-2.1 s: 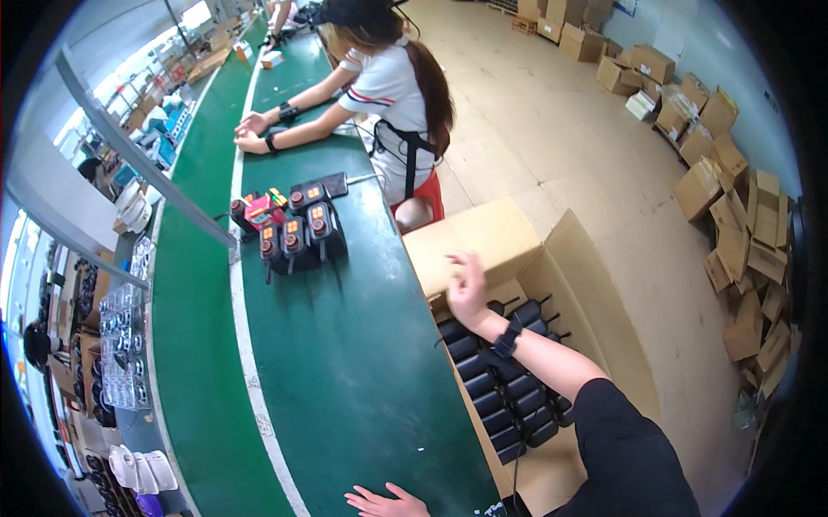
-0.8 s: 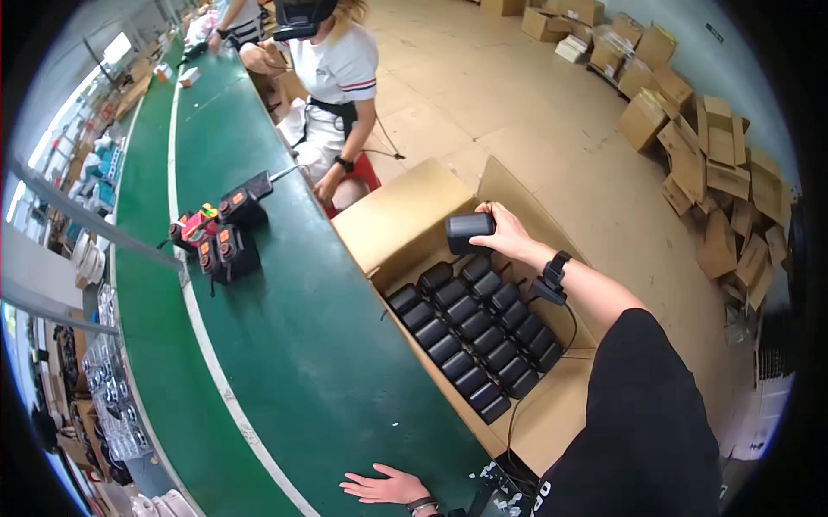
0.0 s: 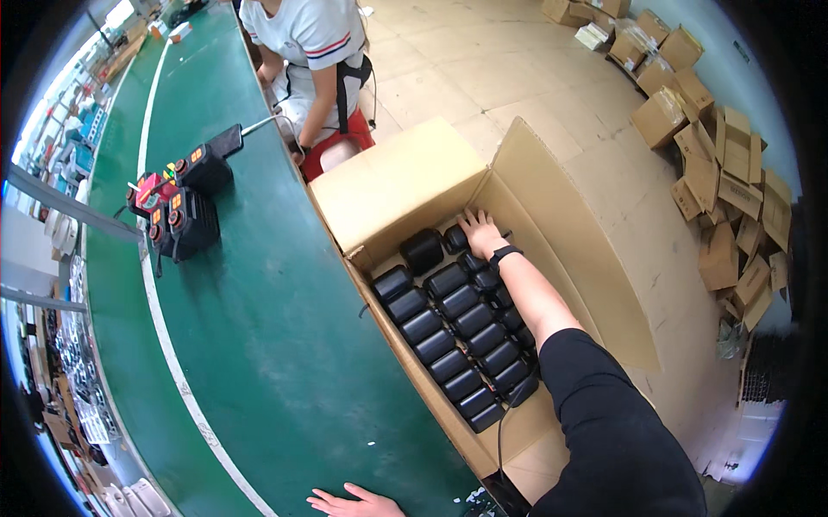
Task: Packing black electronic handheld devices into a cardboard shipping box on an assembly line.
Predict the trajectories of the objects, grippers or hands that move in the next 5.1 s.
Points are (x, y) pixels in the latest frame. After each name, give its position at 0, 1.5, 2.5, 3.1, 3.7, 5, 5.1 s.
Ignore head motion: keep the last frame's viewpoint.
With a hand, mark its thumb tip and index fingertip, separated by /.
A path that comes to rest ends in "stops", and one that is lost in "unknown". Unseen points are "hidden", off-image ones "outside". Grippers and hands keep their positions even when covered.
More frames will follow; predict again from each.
black handheld device with antenna: (193, 221) (193, 221) (193, 221) (193, 221) hidden hidden (179, 231)
black handheld device with antenna: (163, 231) (163, 231) (163, 231) (163, 231) hidden hidden (161, 252)
left hand: (347, 483)/(314, 491) (351, 479)/(319, 488) (352, 472)/(320, 482) (359, 468)/(326, 477) (370, 453)/(336, 463) (366, 467)/(336, 476) (373, 460)/(338, 468)
right hand: (472, 238)/(461, 217) (435, 266)/(425, 238) (294, 229)/(269, 186) (213, 267)/(166, 229) (202, 209)/(180, 195) (195, 256)/(185, 250) (185, 266)/(177, 256)

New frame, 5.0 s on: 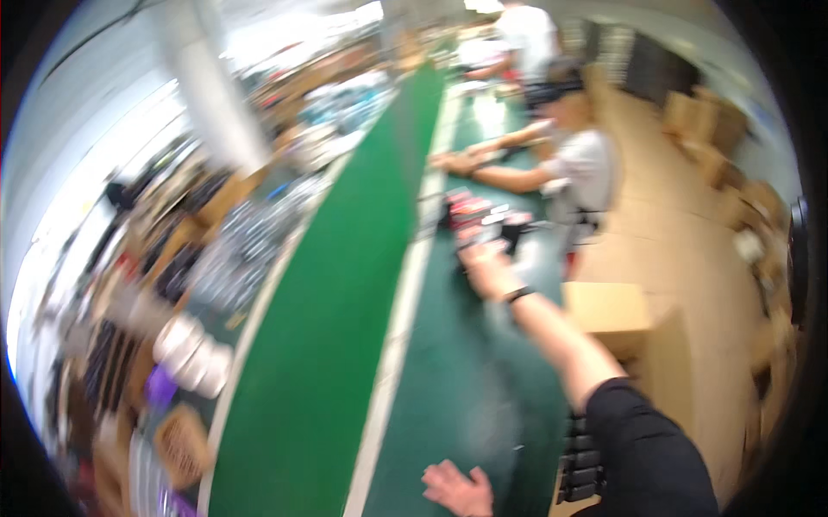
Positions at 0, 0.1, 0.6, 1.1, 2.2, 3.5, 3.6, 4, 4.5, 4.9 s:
black handheld device with antenna: hidden (492, 243) (509, 260) (515, 286) hidden (598, 480) (609, 478) (624, 466) (637, 453) (567, 498)
black handheld device with antenna: hidden (471, 242) (483, 247) (485, 272) (498, 400) stops
right hand: (480, 263)/(474, 254) (475, 264)/(472, 253) (477, 248)/(477, 236) (484, 283)/(481, 271) (516, 430)/(514, 421) (523, 494)/(528, 469) (518, 506)/(515, 480) (520, 486)/(521, 463) (621, 469)/(626, 447) (552, 504)/(549, 494)

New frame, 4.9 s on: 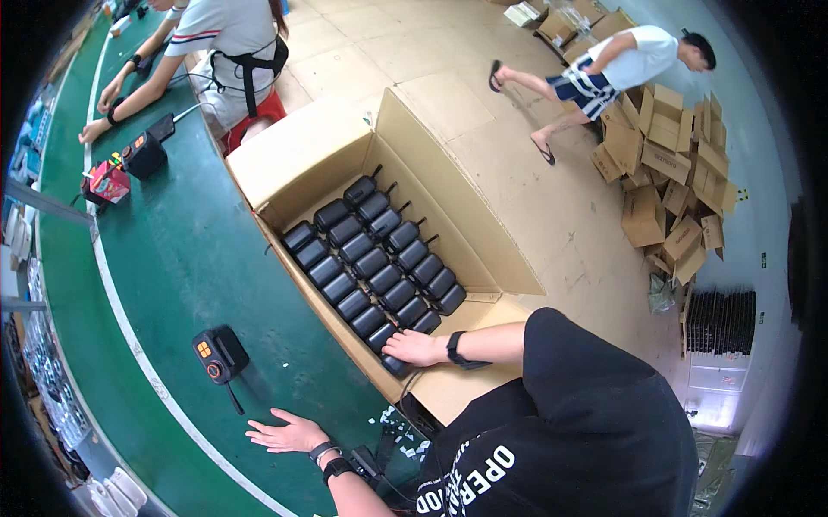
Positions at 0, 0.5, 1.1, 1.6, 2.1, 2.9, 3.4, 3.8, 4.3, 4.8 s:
black handheld device with antenna: (221, 353) (221, 353) (221, 353) (225, 351) (228, 350) (311, 311) (332, 210) (302, 223) (307, 218) (349, 182)
right hand: (403, 357)/(390, 351) (400, 361)/(390, 351) (182, 347)/(172, 303) (222, 381)/(198, 360) (234, 351)/(216, 343) (319, 331)/(324, 284) (353, 215)/(340, 196) (315, 220)/(306, 206) (310, 212)/(303, 204) (356, 176)/(349, 165)

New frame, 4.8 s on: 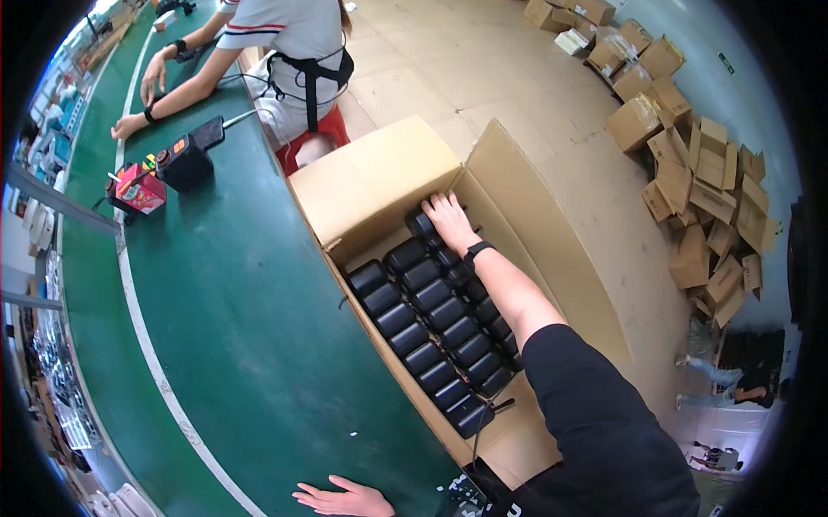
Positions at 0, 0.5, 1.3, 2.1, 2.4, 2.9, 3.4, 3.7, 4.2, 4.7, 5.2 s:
black handheld device with antenna: (426, 221) (400, 238) (404, 245) (390, 252) (385, 246) (444, 320) (456, 395) (458, 400) (459, 403) (465, 407) (465, 407)
right hand: (433, 214)/(426, 201) (411, 233)/(404, 218) (403, 223)/(424, 230) (397, 243)/(391, 236) (392, 238)/(383, 232) (450, 335)/(458, 305) (452, 384)/(469, 369) (465, 371)/(443, 365) (469, 409)/(449, 380) (285, 284)/(267, 242) (240, 255)/(211, 219)

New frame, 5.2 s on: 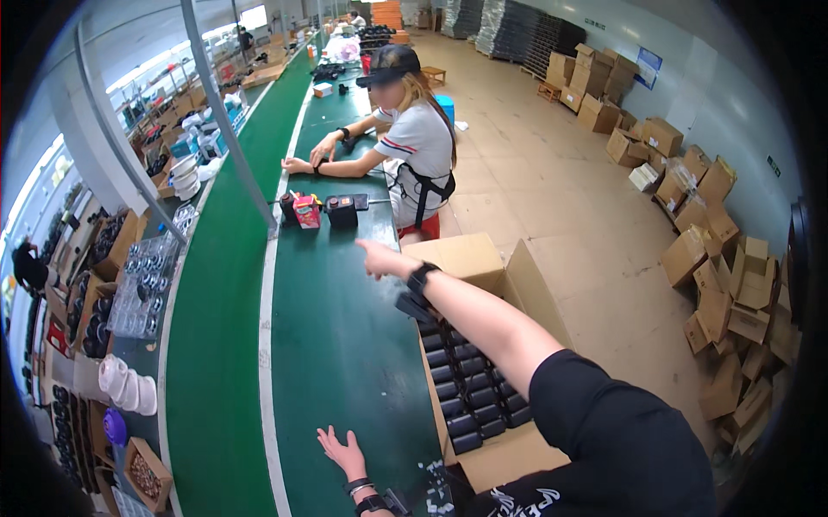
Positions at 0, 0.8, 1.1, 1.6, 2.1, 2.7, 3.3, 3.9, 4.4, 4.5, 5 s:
left hand: (351, 434)/(330, 428) outside outside outside outside outside outside outside outside outside outside
right hand: (368, 264)/(356, 242) (505, 442)/(504, 440) (521, 476)/(524, 463) (443, 481)/(440, 472) outside outside unknown

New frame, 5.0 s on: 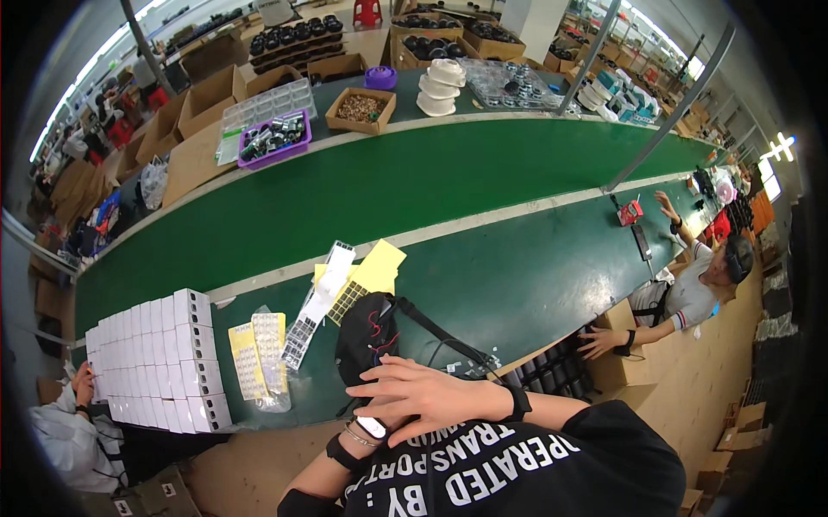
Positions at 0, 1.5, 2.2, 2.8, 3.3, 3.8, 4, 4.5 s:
left hand: (429, 386)/(430, 368) (419, 384)/(425, 377) (394, 389)/(397, 387) (407, 371)/(421, 366) (418, 390)/(414, 380) (423, 401)/(405, 395) stops
right hand: (394, 445)/(363, 417) (469, 403)/(471, 404) (482, 338)/(484, 339) (393, 315)/(396, 308) (401, 335)/(391, 301) (459, 343)/(459, 313) (472, 344)/(478, 312) (468, 347)/(478, 318)

